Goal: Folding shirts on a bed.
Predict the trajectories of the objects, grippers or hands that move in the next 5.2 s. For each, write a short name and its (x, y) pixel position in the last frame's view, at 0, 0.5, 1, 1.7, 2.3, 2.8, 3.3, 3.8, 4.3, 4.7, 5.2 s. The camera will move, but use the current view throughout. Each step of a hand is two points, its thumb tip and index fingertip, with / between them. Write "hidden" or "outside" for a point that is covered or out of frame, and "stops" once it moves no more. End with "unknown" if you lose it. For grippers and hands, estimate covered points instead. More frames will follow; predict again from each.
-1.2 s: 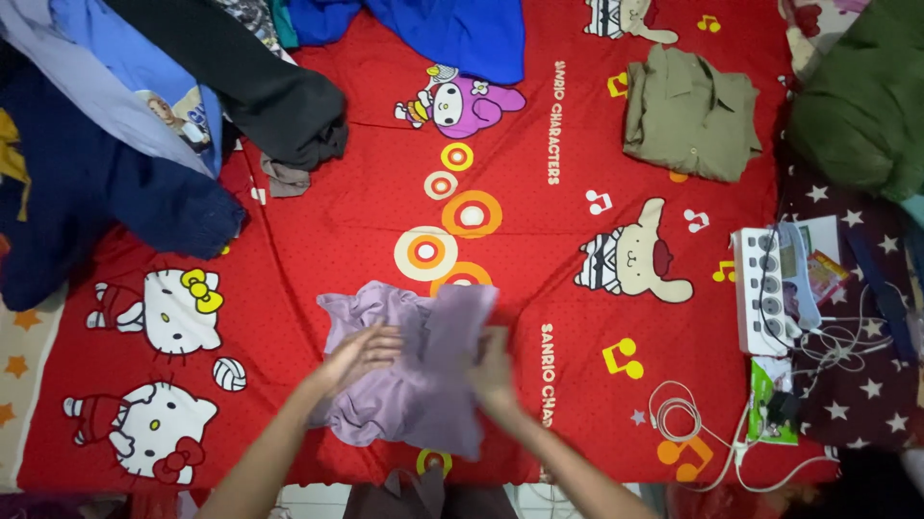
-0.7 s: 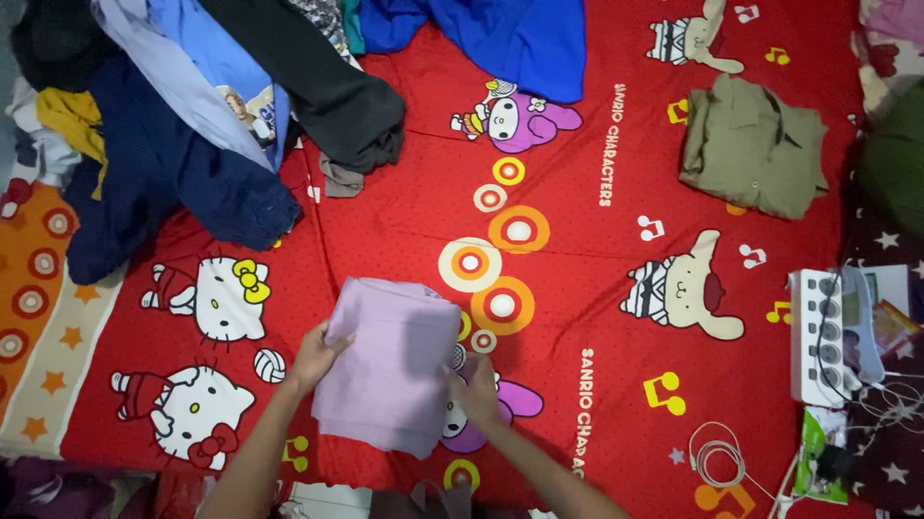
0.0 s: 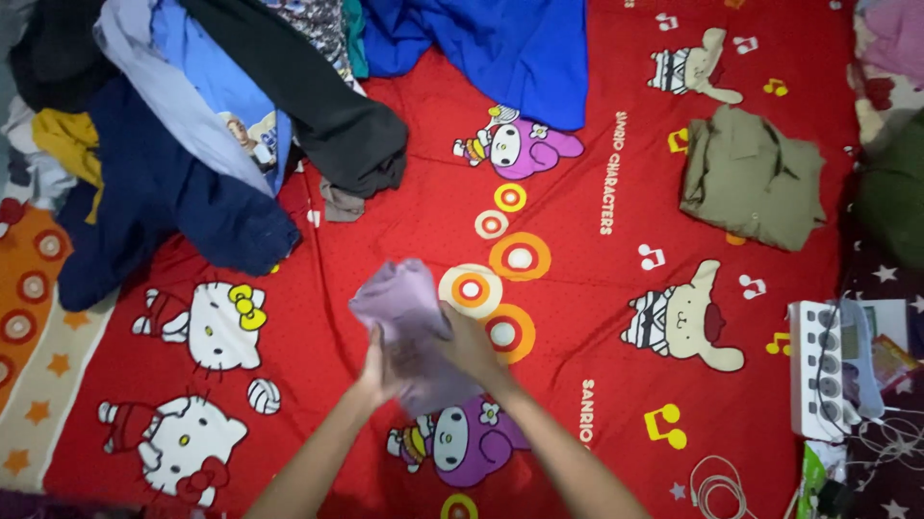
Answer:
lilac shirt: (413, 336) (470, 314) (473, 320) (473, 313) (471, 319) (489, 325) (558, 308) (671, 305) (731, 254) (744, 189) (747, 191)
left hand: (371, 321)/(409, 333) (378, 293)/(410, 322) (444, 314)/(431, 291) (430, 284)/(432, 294) (448, 285)/(422, 276) (469, 297)/(459, 286) (527, 293)/(517, 270) (650, 291)/(631, 265) (710, 237)/(689, 221) (725, 165)/(702, 153) (717, 148)/(679, 135)
right hand: (429, 341)/(433, 302) (451, 379)/(445, 352) (523, 324)/(535, 325) (524, 301)/(528, 305) (514, 307)/(538, 313) (533, 309)/(542, 304) (614, 294)/(617, 297) (727, 292)/(721, 298) (787, 241)/(780, 249) (799, 177)/(793, 187) (816, 183)/(821, 186)

